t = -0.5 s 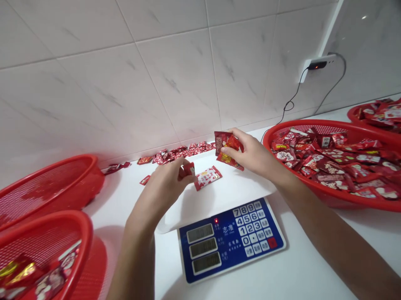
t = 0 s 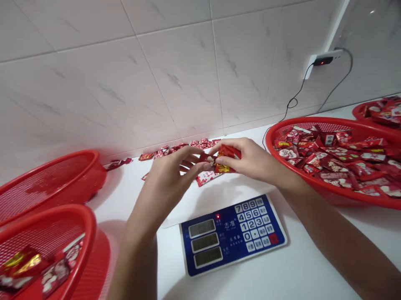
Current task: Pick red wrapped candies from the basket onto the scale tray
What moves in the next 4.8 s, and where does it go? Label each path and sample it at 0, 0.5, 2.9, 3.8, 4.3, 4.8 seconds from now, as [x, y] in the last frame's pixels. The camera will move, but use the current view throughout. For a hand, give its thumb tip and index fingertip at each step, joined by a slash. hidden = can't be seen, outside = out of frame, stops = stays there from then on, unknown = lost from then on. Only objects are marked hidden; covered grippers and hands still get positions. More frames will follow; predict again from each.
maroon candy packet with white lettering: [206, 157] [208, 177] [205, 186] stops
red and gold candy packet: [227, 156] [231, 143] [222, 160] stops
small red candy: hidden hidden hidden [261, 103] [291, 91] [341, 72]
left hand: [206, 162]/[205, 159] [202, 168]/[204, 167] [188, 156]/[188, 153] [169, 156]/[172, 155] [177, 158]/[179, 155] [178, 158]/[180, 156]
right hand: [217, 158]/[209, 156] [226, 142]/[213, 136] [297, 167]/[285, 172] [253, 121]/[247, 116] unknown

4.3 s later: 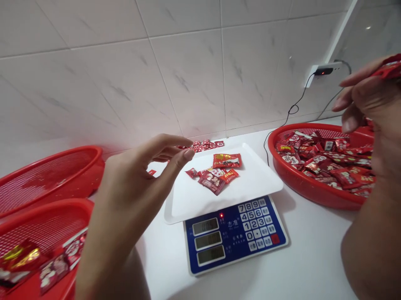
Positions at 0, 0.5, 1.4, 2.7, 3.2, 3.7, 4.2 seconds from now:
small red candy: [301, 97] [347, 82] [251, 169] stops
handful of red candy packets: hidden hidden hidden hidden hidden [327, 139] [308, 136]
left hand: [191, 154]/[192, 152] [193, 154]/[193, 153] [198, 159]/[200, 155] [191, 161]/[193, 156] [197, 163]/[200, 159] [201, 163]/[203, 159] [210, 163]/[210, 159]

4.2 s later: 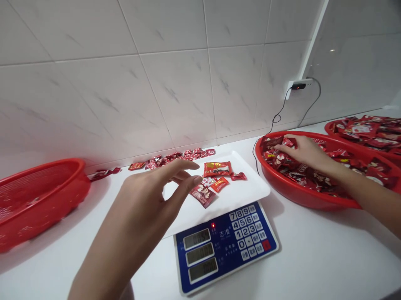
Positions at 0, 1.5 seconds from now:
handful of red candy packets: [288, 144] [289, 107]
left hand: [197, 175]/[198, 170] [186, 164]/[185, 163]
right hand: [273, 145]/[280, 147] [276, 111]/[280, 115]

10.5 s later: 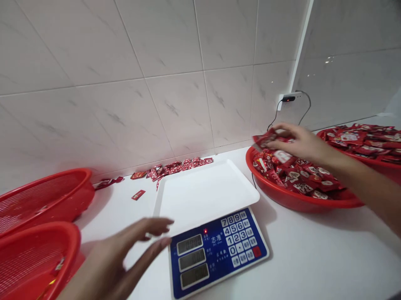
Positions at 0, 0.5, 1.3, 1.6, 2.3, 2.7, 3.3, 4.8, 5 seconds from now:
red candy packet with oval lettering: hidden [196, 171] [194, 191] stops
red and white candy packet: [283, 156] [215, 189] [217, 188] [217, 188] [217, 188] [217, 188] [220, 176] [196, 178] [199, 177]
small dark red candy: hidden hidden [189, 174] [192, 176] hidden hidden [214, 181] stops
dark brown-red candy packet: hidden hidden [204, 172] [209, 165] [195, 172] [193, 175] [191, 177] hidden hidden
left hand: [167, 240]/[167, 228] [190, 175]/[193, 178] [192, 177]/[187, 172] [192, 178]/[186, 173] [202, 177]/[199, 168] [193, 176]/[188, 172] [184, 177]/[184, 175] [193, 181]/[191, 178] [198, 182]/[198, 180]
right hand: [265, 143]/[266, 136] [196, 182]/[197, 169] [198, 178]/[199, 170] [202, 170]/[202, 163] [192, 173]/[198, 167] [191, 181]/[197, 183] [209, 165]/[206, 159] [193, 176]/[202, 183] [203, 177]/[204, 174]

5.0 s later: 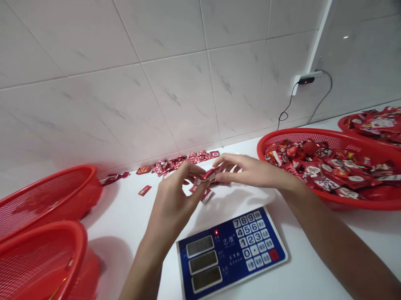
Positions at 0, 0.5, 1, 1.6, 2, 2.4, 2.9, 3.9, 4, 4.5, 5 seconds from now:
red and white candy packet: [208, 175] [224, 196] [226, 192] [224, 181] [226, 182] [219, 178] [188, 169] hidden hidden hidden hidden
red packet with white floral pattern: hidden hidden hidden hidden hidden hidden hidden [197, 182] [202, 180] [207, 178] [213, 197]
left hand: [207, 180]/[206, 178] [190, 213]/[191, 186] [223, 197]/[223, 193] [218, 187]/[217, 178] [231, 187]/[230, 183] [218, 184]/[217, 169] [185, 172]/[179, 162] [197, 186]/[196, 191] [199, 185]/[196, 194] [202, 185]/[197, 198] [192, 181]/[190, 184]
right hand: [213, 175]/[213, 170] [305, 176]/[289, 158] unknown

